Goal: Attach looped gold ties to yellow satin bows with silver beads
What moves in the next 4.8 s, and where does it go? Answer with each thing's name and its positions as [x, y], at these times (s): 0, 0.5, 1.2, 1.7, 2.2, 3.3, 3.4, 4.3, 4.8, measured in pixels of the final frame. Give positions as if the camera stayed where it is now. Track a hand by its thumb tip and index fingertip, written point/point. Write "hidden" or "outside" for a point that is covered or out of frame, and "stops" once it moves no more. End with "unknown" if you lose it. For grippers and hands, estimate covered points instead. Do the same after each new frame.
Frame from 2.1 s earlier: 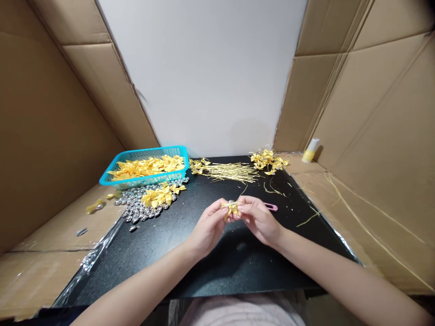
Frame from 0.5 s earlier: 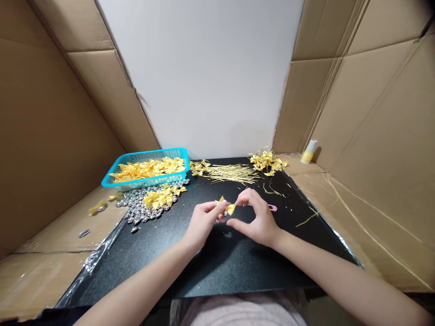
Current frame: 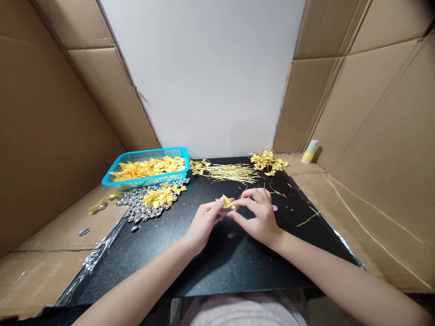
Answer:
yellow satin bow with silver bead and gold loop: [228, 203] [230, 208] [230, 202] [232, 203] [232, 205] [235, 209] stops
left hand: [227, 199]/[234, 210] [234, 206]/[231, 213] [232, 207]/[234, 206] [234, 211]/[236, 215] [231, 208]/[226, 206] [230, 216]/[234, 211] [231, 218]/[237, 213] [230, 214]/[239, 209] [229, 212]/[240, 206]
right hand: [231, 210]/[234, 207] [230, 205]/[232, 210] [230, 212]/[231, 209] [231, 210]/[236, 206] [231, 209]/[232, 214] [231, 219]/[235, 220] [231, 220]/[235, 221] [232, 219]/[238, 224] [231, 216]/[233, 224]

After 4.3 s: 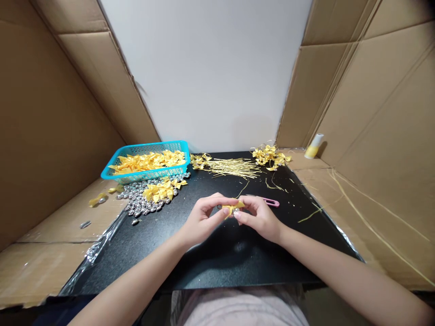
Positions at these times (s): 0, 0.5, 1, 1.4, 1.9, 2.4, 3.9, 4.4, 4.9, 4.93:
yellow satin bow with silver bead and gold loop: [234, 208] [235, 206] [231, 202] [232, 202] [232, 201] [233, 202] [273, 146] hidden hidden hidden
left hand: [231, 210]/[240, 205] [229, 207]/[241, 202] [224, 199]/[227, 190] [230, 200]/[226, 214] [231, 202]/[232, 210] [231, 200]/[232, 209] unknown
right hand: [233, 214]/[239, 220] [232, 212]/[234, 219] [233, 201]/[237, 210] [235, 199]/[235, 210] [236, 197]/[239, 210] [236, 198]/[238, 210] [268, 148]/[271, 142] [265, 148]/[266, 144] [257, 178]/[251, 168] [257, 175]/[252, 165]

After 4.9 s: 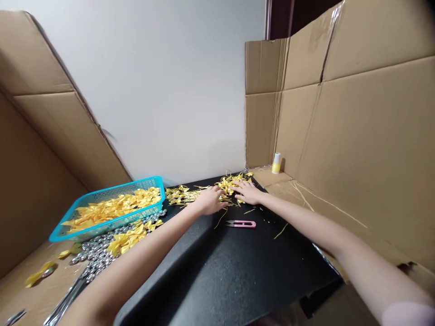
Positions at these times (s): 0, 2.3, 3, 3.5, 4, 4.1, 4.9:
small yellow satin bow: hidden hidden hidden [111, 229] [190, 231] [190, 233] [192, 243]
left hand: [228, 205]/[228, 198] [88, 232]/[92, 223] [146, 238]/[146, 232] [134, 220]/[134, 217] [188, 228]/[191, 228] [196, 244]/[204, 242] [195, 243]/[203, 228]
right hand: [235, 198]/[229, 190] [188, 295]/[181, 305] unknown

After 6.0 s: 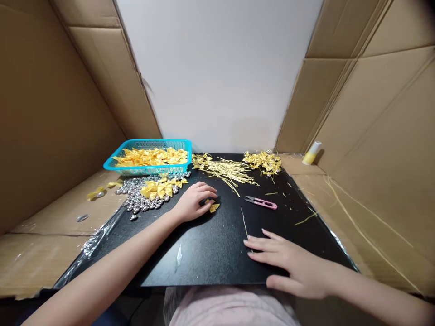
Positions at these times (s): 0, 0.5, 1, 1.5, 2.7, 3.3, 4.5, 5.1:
thin gold tie: [245, 228] [252, 244] [247, 238] [240, 246] [236, 213] [236, 211] stops
left hand: [211, 201]/[217, 200] [240, 244]/[252, 226] outside/[252, 273] [226, 276]/[230, 255] [239, 213]/[240, 219] [238, 210]/[240, 212] [236, 208]/[235, 215] [234, 208]/[235, 216]
right hand: [267, 282]/[248, 258] [256, 217]/[250, 218] [261, 233]/[249, 224] [238, 282]/[230, 255] [239, 207]/[240, 209] [242, 211]/[241, 215] [238, 210]/[241, 213] [240, 208]/[241, 209]

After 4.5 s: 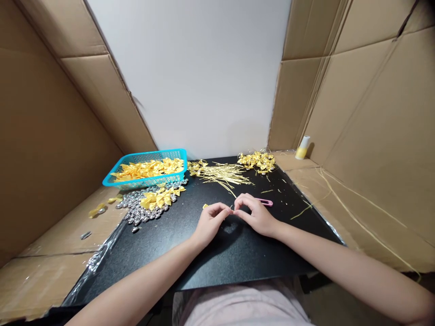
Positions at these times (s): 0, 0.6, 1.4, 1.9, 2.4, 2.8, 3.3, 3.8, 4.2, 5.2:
thin gold tie: [232, 210] [232, 209] [231, 208] [232, 210] [233, 214] [234, 215] [234, 216] stops
left hand: [232, 209]/[232, 216] [230, 209]/[232, 216] [230, 209]/[231, 215] [230, 211]/[230, 217] [232, 216]/[232, 222] [234, 219]/[232, 225] [235, 221]/[234, 228] stops

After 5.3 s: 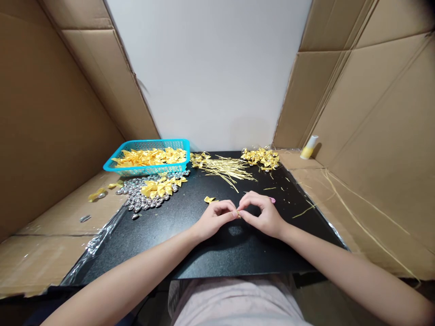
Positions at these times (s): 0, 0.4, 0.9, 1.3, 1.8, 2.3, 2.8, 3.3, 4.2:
left hand: [241, 214]/[238, 221] [241, 214]/[238, 221] [241, 214]/[239, 221] [240, 216]/[238, 223] [238, 217]/[234, 225] [237, 216]/[238, 212] [244, 218]/[237, 210] [241, 210]/[236, 207] [239, 211]/[241, 212]
right hand: [238, 212]/[240, 215] [241, 204]/[242, 207] [240, 205]/[242, 207] [242, 206]/[243, 206] [241, 209]/[241, 207] stops

